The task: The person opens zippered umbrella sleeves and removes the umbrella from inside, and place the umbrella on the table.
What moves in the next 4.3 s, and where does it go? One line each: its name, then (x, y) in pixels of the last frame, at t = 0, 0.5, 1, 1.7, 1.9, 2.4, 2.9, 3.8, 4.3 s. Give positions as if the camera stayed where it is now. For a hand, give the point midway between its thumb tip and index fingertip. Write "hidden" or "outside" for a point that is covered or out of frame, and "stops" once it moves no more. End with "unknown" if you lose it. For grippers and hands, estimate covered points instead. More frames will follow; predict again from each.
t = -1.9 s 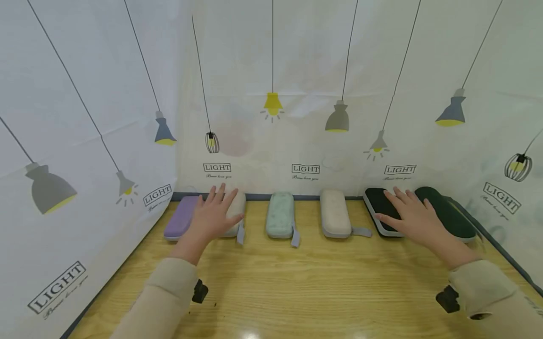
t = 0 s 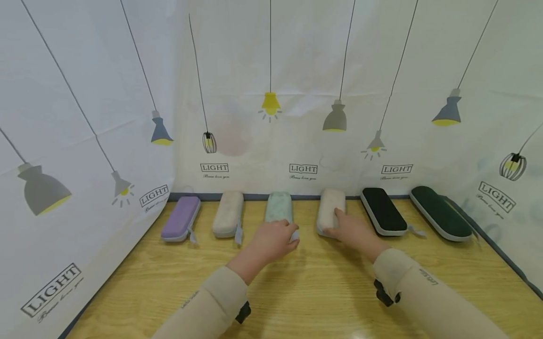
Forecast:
cream zippered umbrella case: (331, 213) (331, 222) (333, 235) (336, 253) (337, 255) (336, 257) (334, 259) (323, 268) (315, 275)
left hand: (296, 232) (300, 235) (310, 247) (321, 246) (321, 247) (317, 244) (313, 244) (302, 251) (294, 256)
right hand: (328, 217) (329, 227) (334, 241) (340, 259) (341, 261) (347, 262) (363, 255) (349, 258) (340, 265)

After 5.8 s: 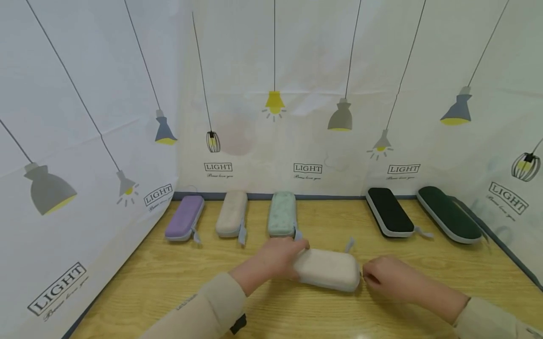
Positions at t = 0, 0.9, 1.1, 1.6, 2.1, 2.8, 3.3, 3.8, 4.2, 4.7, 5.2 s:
cream zippered umbrella case: (325, 269) (330, 261) (335, 261) (341, 262) (341, 263) (348, 261) (350, 259) (355, 262) (357, 265) stops
left hand: (303, 260) (314, 257) (320, 256) (320, 263) (329, 267) (338, 269) (350, 271) (343, 255) (335, 244) (326, 247) (331, 259)
right hand: (363, 276) (353, 276) (348, 276) (349, 274) (357, 270) (362, 288) (360, 293) (378, 291) (394, 284) (396, 271) (394, 265)

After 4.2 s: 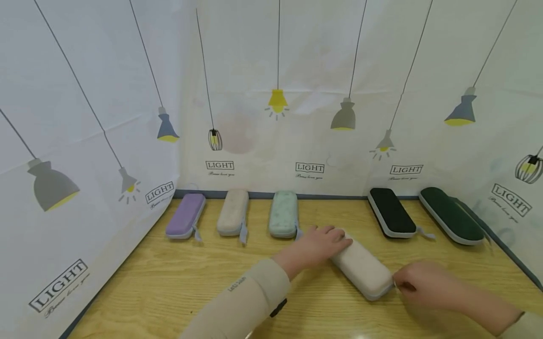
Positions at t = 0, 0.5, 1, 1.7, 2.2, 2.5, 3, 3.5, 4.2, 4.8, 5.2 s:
cream zippered umbrella case: (359, 266) (356, 266) (357, 267) (356, 267) (342, 264) (341, 263) (340, 258) (341, 253) (346, 250) (348, 247) (341, 245)
left hand: (336, 244) (328, 247) (332, 258) (330, 258) (317, 254) (315, 253) (316, 251) (319, 251) (324, 252) (327, 250) (325, 240)
right hand: (396, 284) (398, 272) (396, 266) (394, 265) (382, 274) (378, 278) (372, 272) (363, 264) (348, 266) (346, 267) (348, 263)

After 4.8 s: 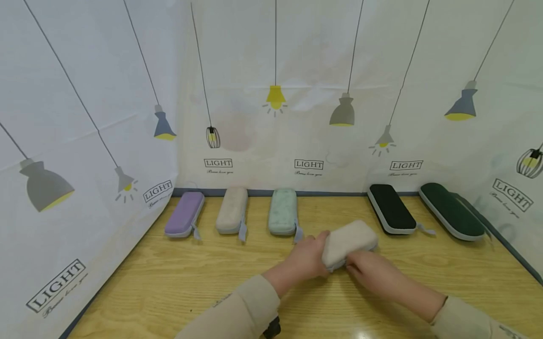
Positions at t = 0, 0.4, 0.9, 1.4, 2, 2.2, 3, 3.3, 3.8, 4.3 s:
left hand: (326, 248) (325, 237) (324, 242) (323, 241) (323, 245) (323, 246) (315, 247) stops
right hand: (345, 265) (348, 260) (352, 257) (338, 236) (326, 253) (332, 250) (348, 247) (341, 236) (329, 230) (329, 230)

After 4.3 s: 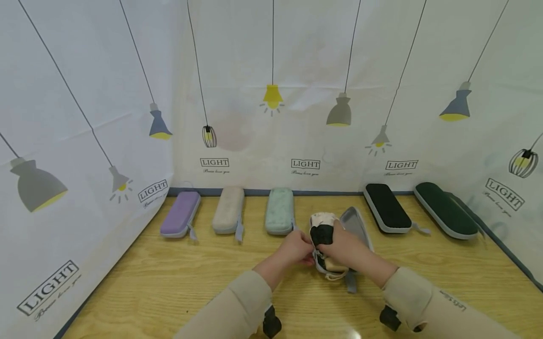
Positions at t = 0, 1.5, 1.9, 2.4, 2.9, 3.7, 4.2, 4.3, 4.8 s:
cream zippered umbrella case: (343, 244) (339, 239) (336, 237) (324, 231) (318, 228) (315, 228) (317, 221) (318, 218) (318, 210)
folded cream and black umbrella: (327, 242) (324, 239) (326, 232) (349, 207) (357, 225) (354, 230) (353, 222) (353, 219) (352, 210)
left hand: (312, 243) (311, 246) (309, 237) (300, 225) (295, 220) (293, 220) (296, 214) (297, 213) (298, 204)
right hand: (326, 229) (322, 233) (326, 227) (349, 202) (356, 219) (350, 232) (354, 231) (352, 228) (352, 218)

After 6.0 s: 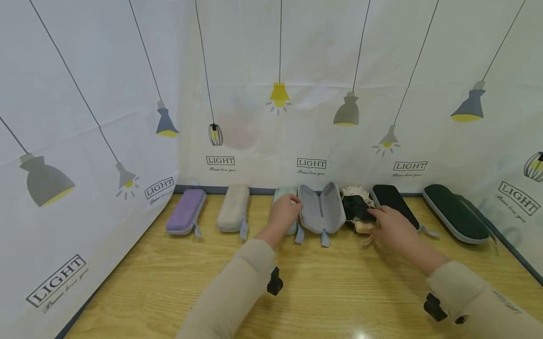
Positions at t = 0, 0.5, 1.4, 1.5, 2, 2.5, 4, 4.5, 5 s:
black zippered umbrella case: (395, 209) (393, 210) (393, 210) (393, 209) (398, 217) (409, 235) (383, 267) (351, 271) (331, 271)
left hand: (299, 203) (307, 210) (324, 231) (325, 231) (326, 234) (333, 239) (336, 258) (327, 260) (304, 263)
right hand: (364, 219) (387, 218) (393, 218) (392, 218) (399, 226) (413, 241) (397, 268) (364, 269) (344, 268)

